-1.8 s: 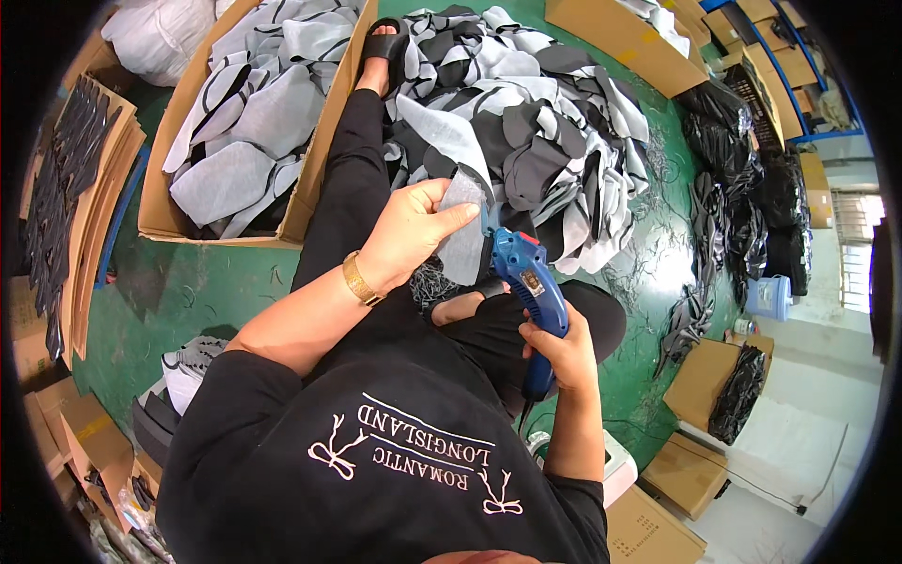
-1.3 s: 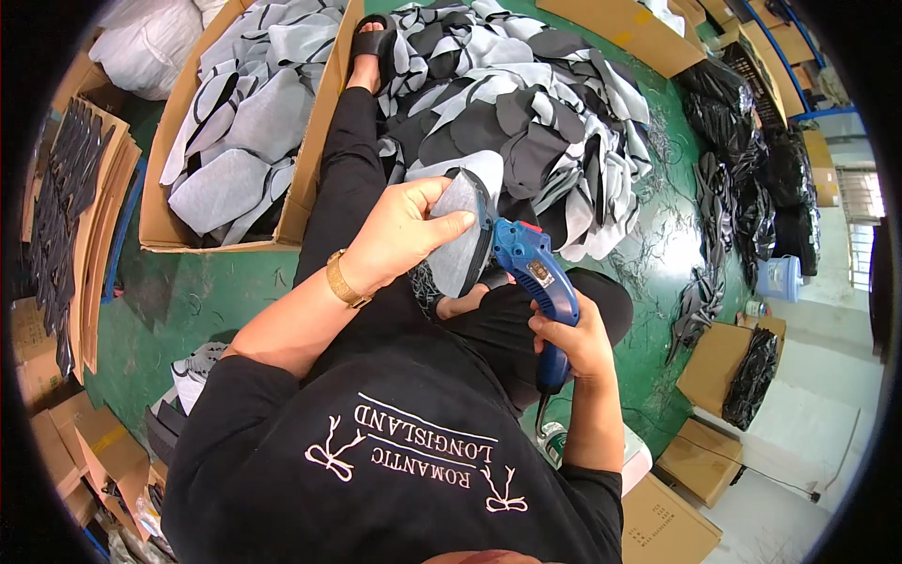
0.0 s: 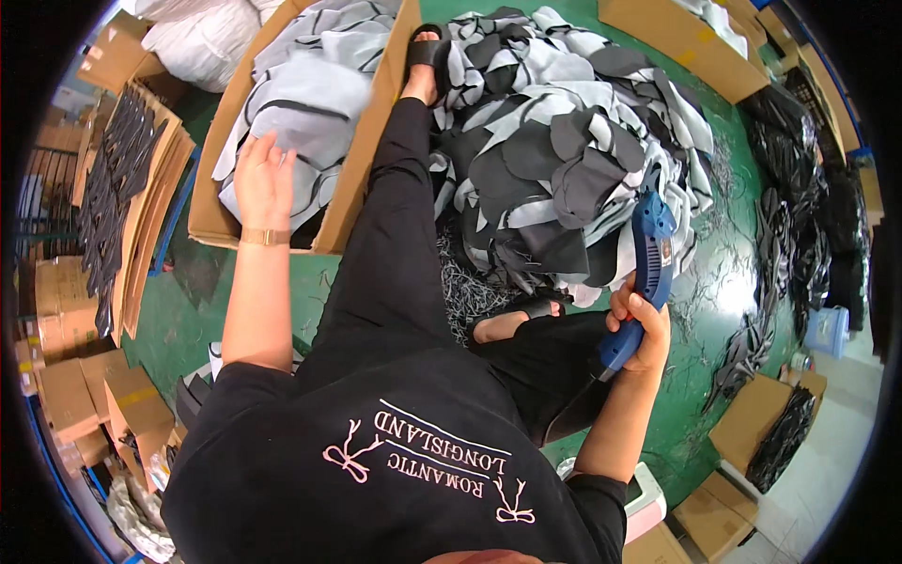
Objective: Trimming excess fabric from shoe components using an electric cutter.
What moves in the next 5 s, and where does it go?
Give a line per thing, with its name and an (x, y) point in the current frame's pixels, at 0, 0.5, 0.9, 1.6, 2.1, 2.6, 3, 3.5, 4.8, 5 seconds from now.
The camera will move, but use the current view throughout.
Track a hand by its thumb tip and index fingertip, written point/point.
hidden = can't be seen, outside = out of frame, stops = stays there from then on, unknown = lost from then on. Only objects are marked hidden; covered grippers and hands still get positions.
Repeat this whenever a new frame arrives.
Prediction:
blue electric cutter: (650, 268) (644, 260) (639, 259) (570, 256) (556, 253) (553, 254) (588, 304) (564, 321) (578, 248) (576, 252)
gray fabric shoe piece with black trim: (307, 106) (305, 158) stops
gray fabric shoe piece with black trim: (533, 226) (547, 219) (549, 212) (541, 282) (503, 275) (479, 258) (445, 229) (446, 221) (507, 270) (488, 286)
left hand: (271, 134)/(268, 126) (517, 222)/(506, 200) (507, 205)/(510, 197) (520, 221)/(522, 198) (513, 267)/(523, 272) (511, 256)/(523, 251) (493, 212)/(499, 205) (501, 221)/(506, 202) (523, 287)/(537, 265) (521, 252)/(531, 231)
right hand: (635, 297)/(631, 282) (632, 287)/(626, 276) (627, 283)/(621, 272) (548, 307)/(567, 270) (533, 298)/(553, 271) (529, 299)/(550, 275) (563, 348)/(576, 322) (544, 364)/(556, 338) (544, 301)/(573, 278) (545, 303)/(565, 281)

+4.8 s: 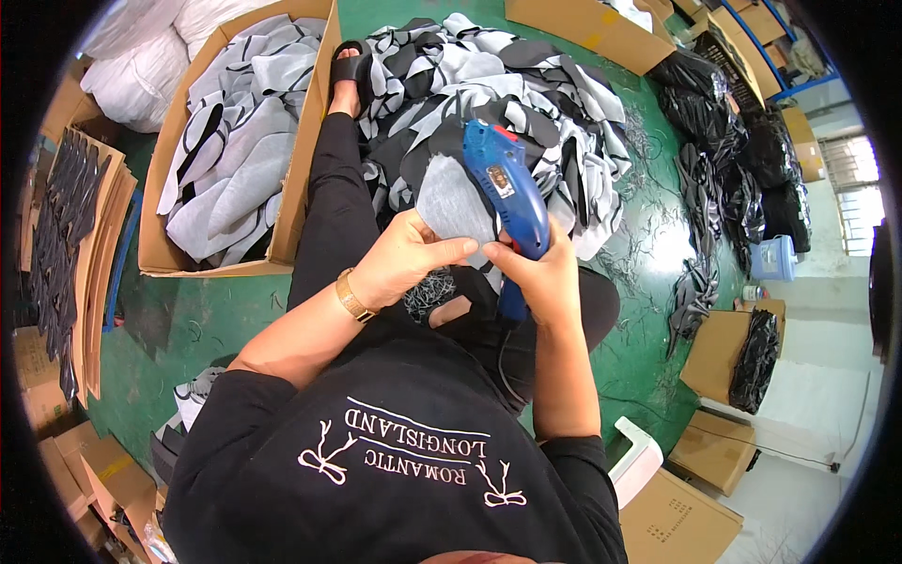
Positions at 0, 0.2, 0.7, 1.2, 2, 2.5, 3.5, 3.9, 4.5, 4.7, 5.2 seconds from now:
blue electric cutter: (510, 200) (509, 205) (522, 286) (529, 283) (511, 194) (544, 252) (529, 279) (528, 274) (533, 279) (530, 280) (544, 239)
gray fabric shoe piece with black trim: (457, 211) (449, 217) (422, 187) (429, 197) (461, 233) (445, 210) (442, 214) (438, 215) (430, 223) (429, 229) (440, 249)
left hand: (470, 240)/(478, 221) (463, 208)/(467, 192) (440, 186)/(441, 174) (449, 203)/(452, 187) (469, 241)/(476, 217) (448, 188)/(457, 177) (449, 199)/(452, 183) (447, 208)/(449, 186) (429, 237)/(441, 227) (420, 249)/(430, 240) (427, 269)/(442, 263)
right hand: (491, 251)/(512, 229) (492, 255)/(505, 234) (514, 329)/(520, 301) (521, 328)/(527, 298) (490, 246)/(510, 228) (527, 295)/(531, 274) (517, 321)/(527, 295) (519, 317)/(528, 291) (528, 322)/(531, 293) (530, 329)/(529, 298) (524, 290)/(528, 266)

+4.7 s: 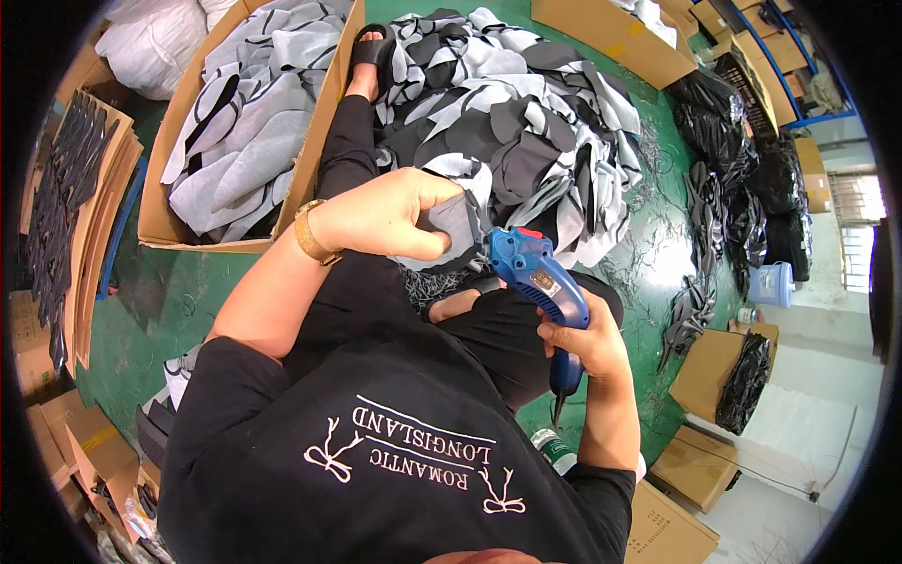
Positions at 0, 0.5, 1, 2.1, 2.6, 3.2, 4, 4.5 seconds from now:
blue electric cutter: (543, 283) (562, 245) (516, 213) (535, 268) (547, 266) (556, 264) (553, 224) (544, 289)
gray fabric shoe piece with black trim: (450, 223) (459, 244) (477, 262) (442, 165) (447, 170) (459, 201) (463, 206) (449, 183)
left hand: (439, 243)/(450, 235) (444, 263)/(459, 258) (465, 187)/(506, 202) (471, 175)/(474, 159) (476, 191)/(480, 167) (465, 222)/(485, 202) (475, 193)/(483, 186) (466, 184)/(473, 173)
right hand: (538, 332)/(539, 301) (537, 293)/(542, 269) (500, 269)/(517, 240) (520, 314)/(527, 292) (536, 313)/(541, 290) (548, 310)/(552, 279) (537, 272)/(542, 252) (535, 331)/(545, 304)

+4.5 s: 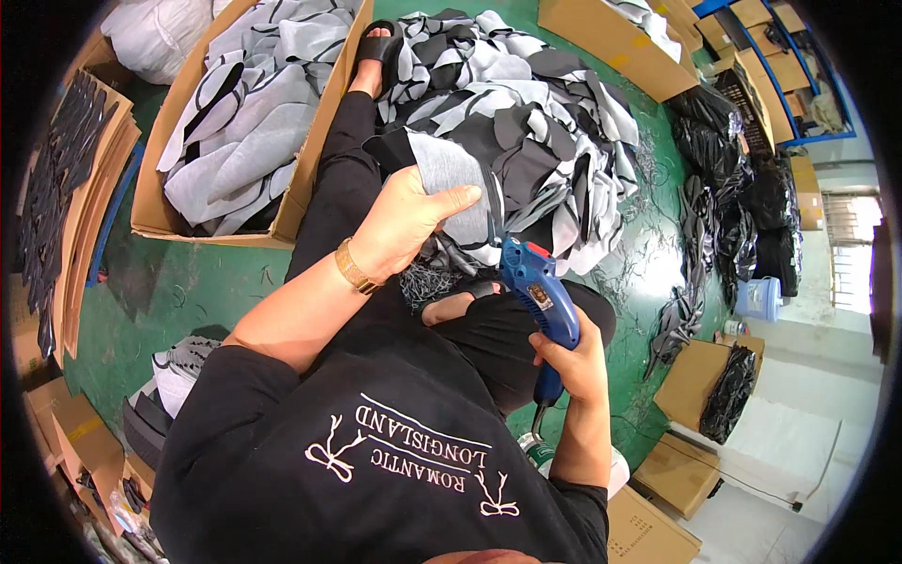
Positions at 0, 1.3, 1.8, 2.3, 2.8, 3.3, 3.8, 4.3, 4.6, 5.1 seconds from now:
blue electric cutter: (541, 298) (542, 196) (518, 209) (545, 266) (531, 279) (532, 282) (534, 288) (530, 270) (579, 243) (582, 237)
gray fabric shoe piece with black trim: (455, 190) (469, 207) (456, 214) (460, 205) (454, 205) (455, 224) (454, 245) (452, 255) (434, 211) (274, 95)
left hand: (473, 193)/(480, 181) (488, 236)/(499, 221) (475, 206)/(480, 188) (466, 197)/(473, 182) (466, 205)/(473, 192) (464, 230)/(472, 212) (452, 254)/(471, 232) (439, 265)/(464, 249) (412, 203)/(430, 184) (317, 139)/(315, 133)
right hand: (531, 339)/(541, 312) (512, 249)/(533, 230) (496, 264)/(512, 242) (530, 306)/(541, 283) (524, 319)/(533, 295) (527, 323)/(529, 300) (530, 330)/(528, 309) (528, 315)/(523, 293) (566, 278)/(558, 261) (575, 263)/(565, 250)

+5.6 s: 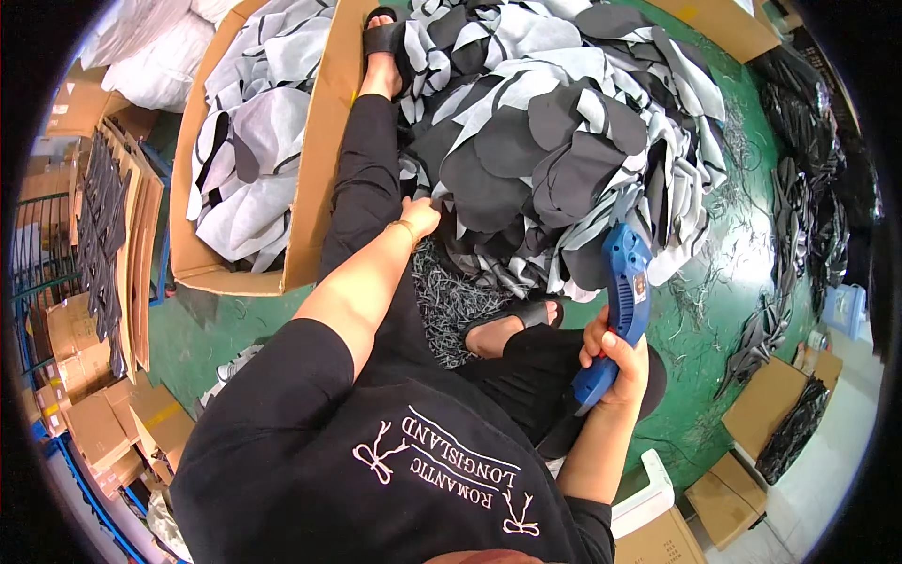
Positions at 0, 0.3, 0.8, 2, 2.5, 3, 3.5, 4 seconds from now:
blue electric cutter: (627, 293) (617, 281) (583, 284) (557, 324) (560, 318) (534, 371) (543, 371) (549, 377)
gray fabric shoe piece with black trim: (427, 195) (429, 194) (439, 254) (463, 338) (429, 286) (418, 260) (412, 271) (423, 303)
left hand: (435, 215)/(430, 205) (434, 210)/(434, 205) (424, 250)/(447, 235) (457, 315)/(476, 298) (454, 298)/(463, 271) (453, 283)/(458, 259) (453, 302)/(450, 278) (447, 338)/(456, 290)
right hand: (607, 338)/(602, 312) (601, 322)/(597, 302) (559, 328)/(563, 297) (513, 373)/(545, 341) (524, 372)/(553, 338) (514, 413)/(533, 389) (524, 415)/(540, 392) (531, 426)/(543, 397)

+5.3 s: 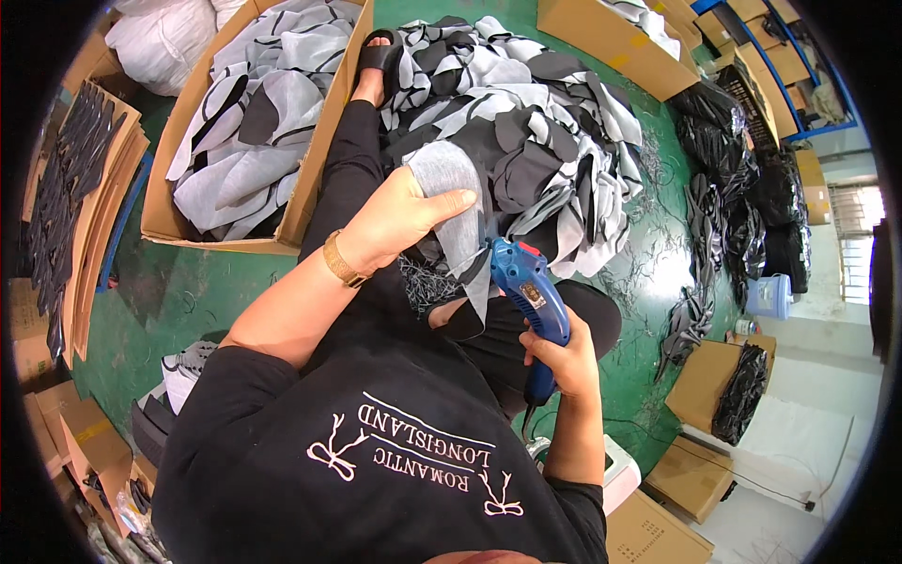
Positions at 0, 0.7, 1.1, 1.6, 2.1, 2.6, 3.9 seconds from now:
blue electric cutter: (533, 298) (541, 262) (510, 208) (540, 289) (536, 288) (533, 284) (546, 283)
gray fabric shoe piece with black trim: (457, 219) (460, 238) (470, 259) (457, 235) (461, 247) (471, 230) (473, 213)
left hand: (471, 195)/(477, 185) (478, 238)/(486, 224) (491, 230)/(501, 215) (480, 175)/(496, 163) (497, 191)/(515, 176) (504, 199)/(514, 179) (484, 207)/(480, 196)
right hand: (524, 338)/(528, 313) (526, 309)/(532, 287) (494, 260)/(513, 239) (535, 332)/(532, 316) (526, 335)/(521, 315) (523, 333)/(517, 315) (537, 320)/(547, 302)

